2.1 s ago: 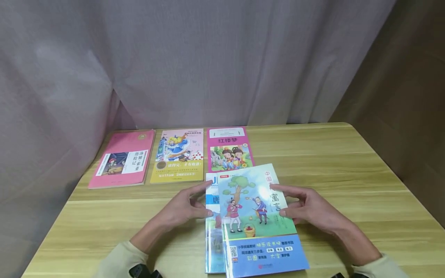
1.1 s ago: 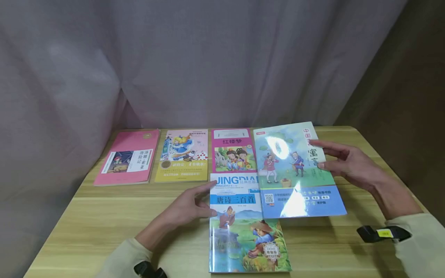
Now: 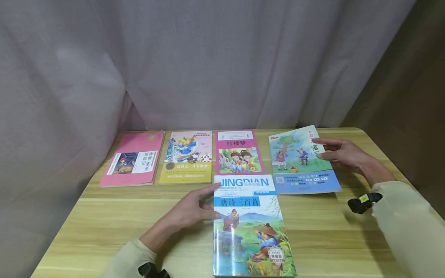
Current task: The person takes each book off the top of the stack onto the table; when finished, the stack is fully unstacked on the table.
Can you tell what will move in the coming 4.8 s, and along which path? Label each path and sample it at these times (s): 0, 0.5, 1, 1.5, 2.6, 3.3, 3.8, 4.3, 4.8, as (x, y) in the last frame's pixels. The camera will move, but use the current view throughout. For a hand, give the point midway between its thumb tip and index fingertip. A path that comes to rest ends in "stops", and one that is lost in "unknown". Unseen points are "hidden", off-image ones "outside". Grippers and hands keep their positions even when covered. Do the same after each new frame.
light green and blue fables book: (300, 160) (292, 158) (290, 155) stops
blue and white JINGDIAN poetry book: (251, 223) (251, 223) (251, 223) (251, 223) (251, 223) (251, 223) (251, 224) (255, 224) (265, 226)
right hand: (321, 148) (313, 147) (311, 145) (312, 143) (294, 174) (277, 202) (276, 203) (280, 203) (288, 204)

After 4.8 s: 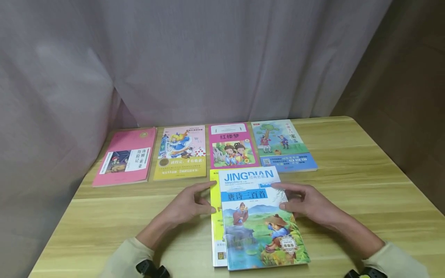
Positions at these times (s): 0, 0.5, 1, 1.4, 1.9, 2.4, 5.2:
blue and white JINGDIAN poetry book: (261, 216) (261, 216) (269, 213) (281, 206) (298, 187) (331, 159) (339, 146)
right hand: (282, 193) (282, 197) (291, 196) (304, 189) (321, 172) (353, 147) (364, 139)

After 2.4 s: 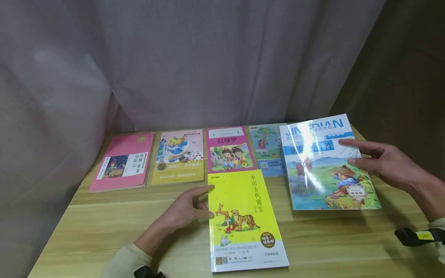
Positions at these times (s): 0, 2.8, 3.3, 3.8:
blue and white JINGDIAN poetry book: (327, 161) (335, 148) stops
right hand: (349, 150) (360, 141) unknown

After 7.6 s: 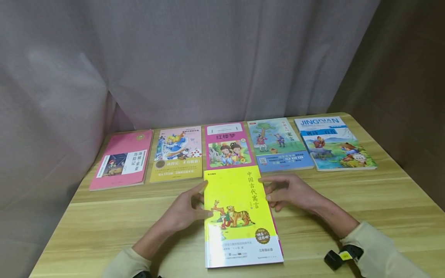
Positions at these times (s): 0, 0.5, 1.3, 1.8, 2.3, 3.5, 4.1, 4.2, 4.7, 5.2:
yellow book with tiger cover: (240, 215) (232, 217) (226, 219) (223, 220) (214, 223) (110, 227) (97, 243) stops
left hand: (217, 196) (212, 197) (208, 200) (206, 202) (200, 202) (90, 211) (85, 223) (84, 223) (84, 224) (81, 228)

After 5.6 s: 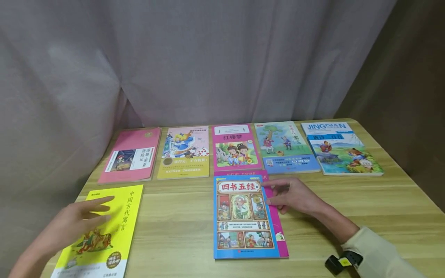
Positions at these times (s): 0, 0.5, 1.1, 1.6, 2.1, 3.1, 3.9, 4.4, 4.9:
small blue book with illustrated panels: (243, 215) (243, 215) (243, 215) (243, 215) (243, 216) (238, 216) (219, 220) (190, 212) (172, 217)
left hand: (122, 207) (187, 203) (219, 201) (226, 201) (232, 201) (231, 199) (214, 198) (185, 190) (168, 195)

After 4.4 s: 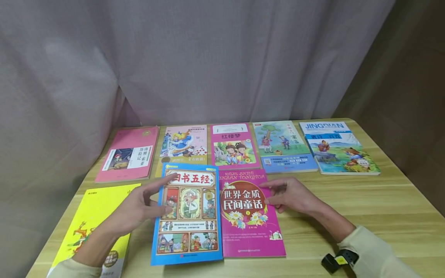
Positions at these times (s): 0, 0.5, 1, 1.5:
small blue book with illustrated panels: (188, 212) (170, 217) (172, 219) (172, 220)
left hand: (183, 190) (166, 194) (170, 198) (170, 204)

